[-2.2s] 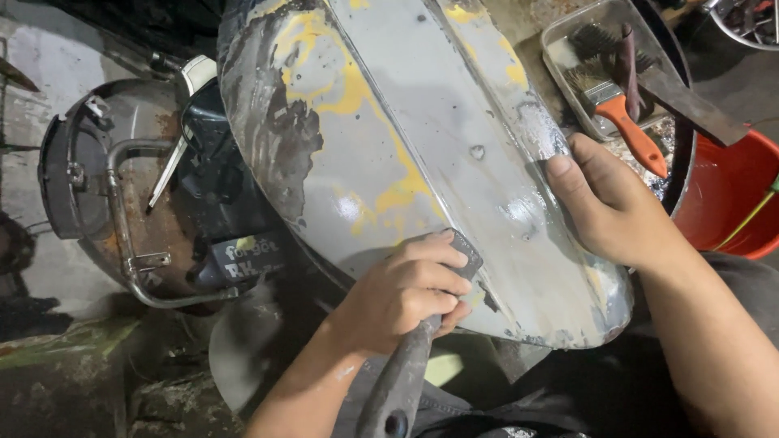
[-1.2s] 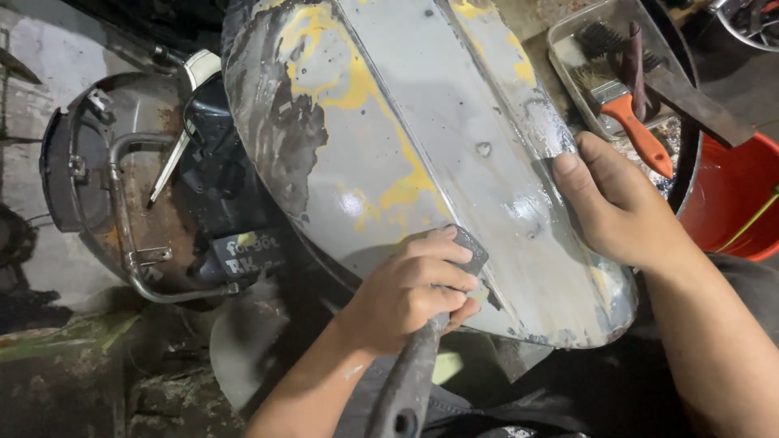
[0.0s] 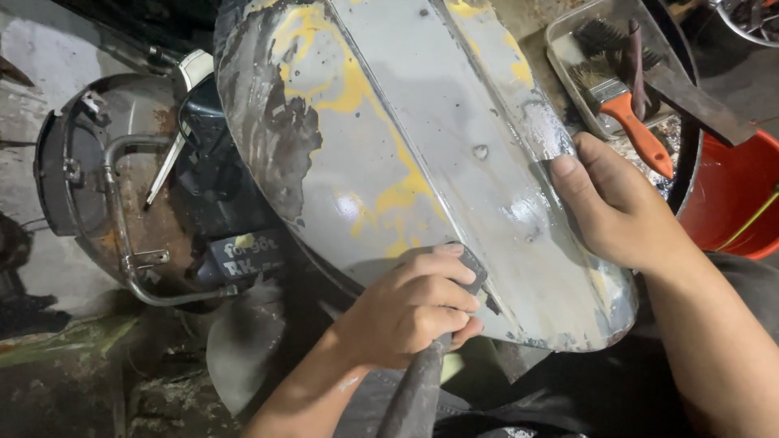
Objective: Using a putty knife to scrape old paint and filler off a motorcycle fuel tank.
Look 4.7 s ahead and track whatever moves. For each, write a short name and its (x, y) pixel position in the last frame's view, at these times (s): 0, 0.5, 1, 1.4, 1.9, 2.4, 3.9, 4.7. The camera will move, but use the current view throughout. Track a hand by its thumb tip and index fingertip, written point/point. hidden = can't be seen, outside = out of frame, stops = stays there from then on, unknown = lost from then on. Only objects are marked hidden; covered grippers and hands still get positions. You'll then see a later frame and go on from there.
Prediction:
gray-handled putty knife: (431, 353) (430, 352) (426, 342) (432, 358) (423, 338) (426, 338) (466, 392) (468, 389)
left hand: (470, 302)/(462, 316) (480, 319)/(461, 318) (475, 320)/(463, 325) (479, 311)/(464, 320) (470, 321)/(464, 317) (477, 324)/(470, 319) (514, 378)/(497, 364) (517, 371)/(499, 359)

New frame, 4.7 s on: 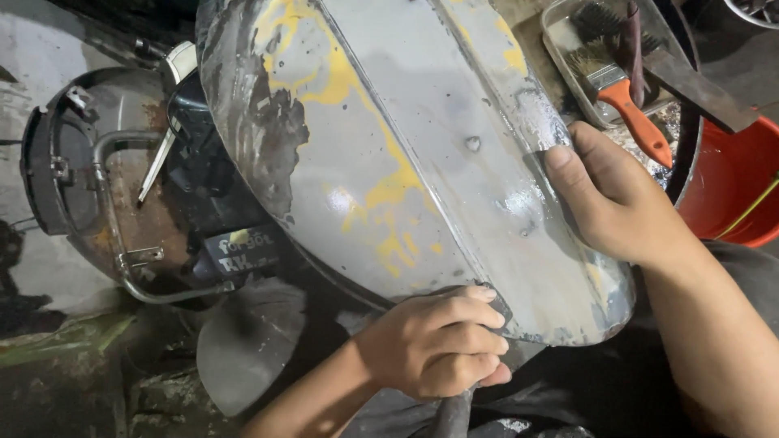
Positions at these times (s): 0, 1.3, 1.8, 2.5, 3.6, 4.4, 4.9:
gray-handled putty knife: (460, 389) (449, 386) (458, 396) (454, 382) (398, 185) (424, 193) (432, 221)
left hand: (510, 370)/(491, 358) (499, 367)/(477, 356) (509, 379)/(487, 365) (506, 368)/(486, 351) (449, 217)/(440, 188) (472, 223)/(458, 198) (481, 245)/(468, 227)

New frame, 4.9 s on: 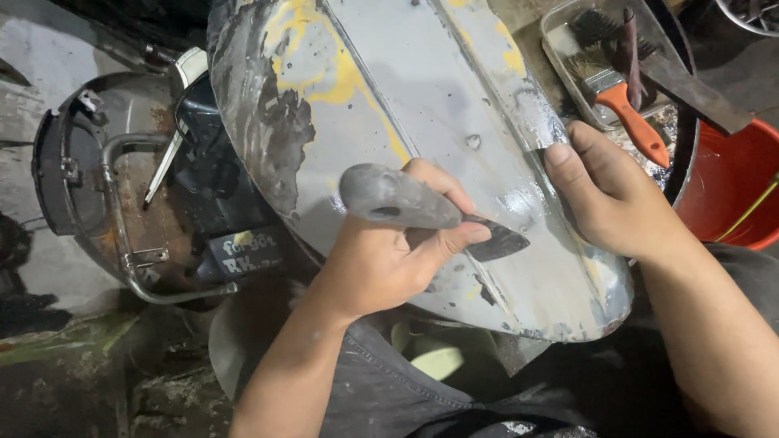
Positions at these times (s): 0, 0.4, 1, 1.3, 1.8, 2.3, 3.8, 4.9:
gray-handled putty knife: (433, 212) (456, 229) (443, 210) (437, 203) (471, 242) (465, 248) (507, 285) (502, 331)
left hand: (480, 234)/(468, 217) (504, 252)/(492, 234) (495, 235)/(475, 214) (491, 227)/(476, 227) (517, 261)/(496, 255) (512, 263)/(493, 259) (534, 309)/(522, 290) (484, 325)/(516, 315)

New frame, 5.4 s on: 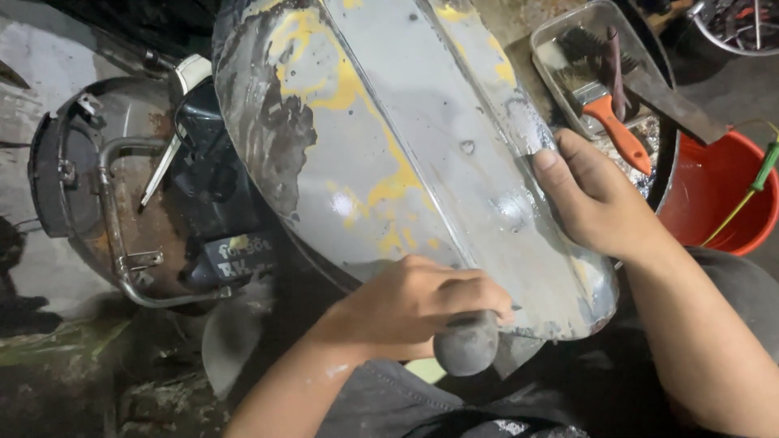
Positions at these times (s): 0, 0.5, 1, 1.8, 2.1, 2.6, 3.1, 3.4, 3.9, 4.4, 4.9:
gray-handled putty knife: (477, 328) (473, 286) (448, 248) (415, 216) (433, 223) (460, 250) (456, 243) (424, 226) (408, 210) (410, 203) (405, 216)
left hand: (489, 318)/(502, 313) (508, 300)/(495, 274) (487, 264)/(480, 243) (459, 224)/(450, 209) (475, 236)/(467, 232) (504, 263)/(474, 293) (495, 255)/(466, 277) (469, 233)/(466, 220) (454, 213)/(436, 211) (444, 245)/(444, 192) (453, 260)/(419, 215)

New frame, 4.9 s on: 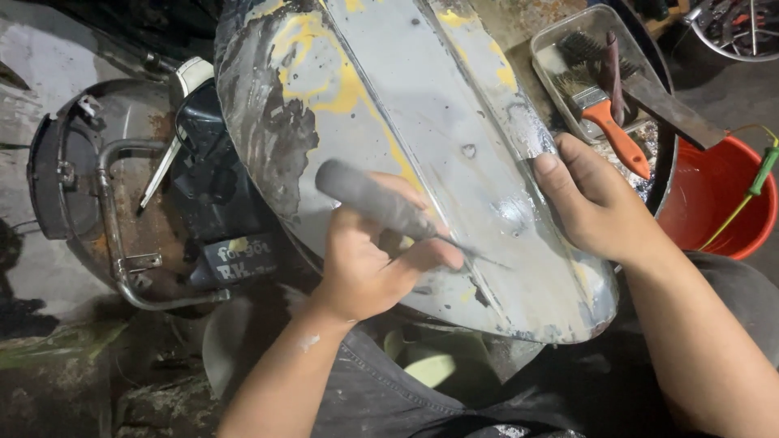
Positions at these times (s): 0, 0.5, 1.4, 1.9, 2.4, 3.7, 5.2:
gray-handled putty knife: (408, 220) (428, 193) (440, 171) (433, 186) (428, 201) (489, 279) (459, 247)
left hand: (456, 264)/(422, 219) (477, 223)/(444, 163) (501, 208)/(460, 138) (497, 216)/(461, 178) (483, 228)/(443, 191) (527, 308)/(502, 268) (502, 265)/(474, 245)

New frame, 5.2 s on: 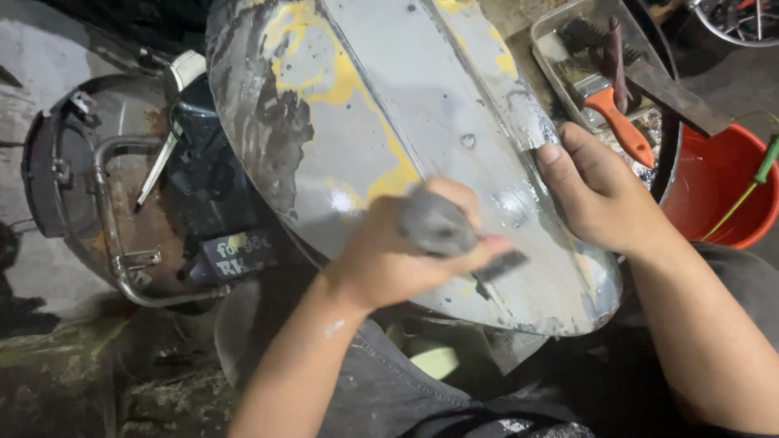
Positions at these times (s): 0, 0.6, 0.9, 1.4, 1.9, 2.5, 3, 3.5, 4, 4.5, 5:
gray-handled putty knife: (460, 238) (457, 251) (488, 280) (488, 293) (475, 265) (475, 259) (482, 260) (483, 258) (485, 255) (481, 253) (491, 255)
left hand: (503, 257)/(475, 236) (505, 268)/(473, 238) (525, 297)/(499, 255) (527, 306)/(504, 266) (504, 281)/(482, 255) (497, 262)/(482, 242) (504, 263)/(474, 236) (510, 266)/(484, 229) (517, 267)/(477, 224) (510, 261)/(476, 230) (518, 264)/(488, 235)

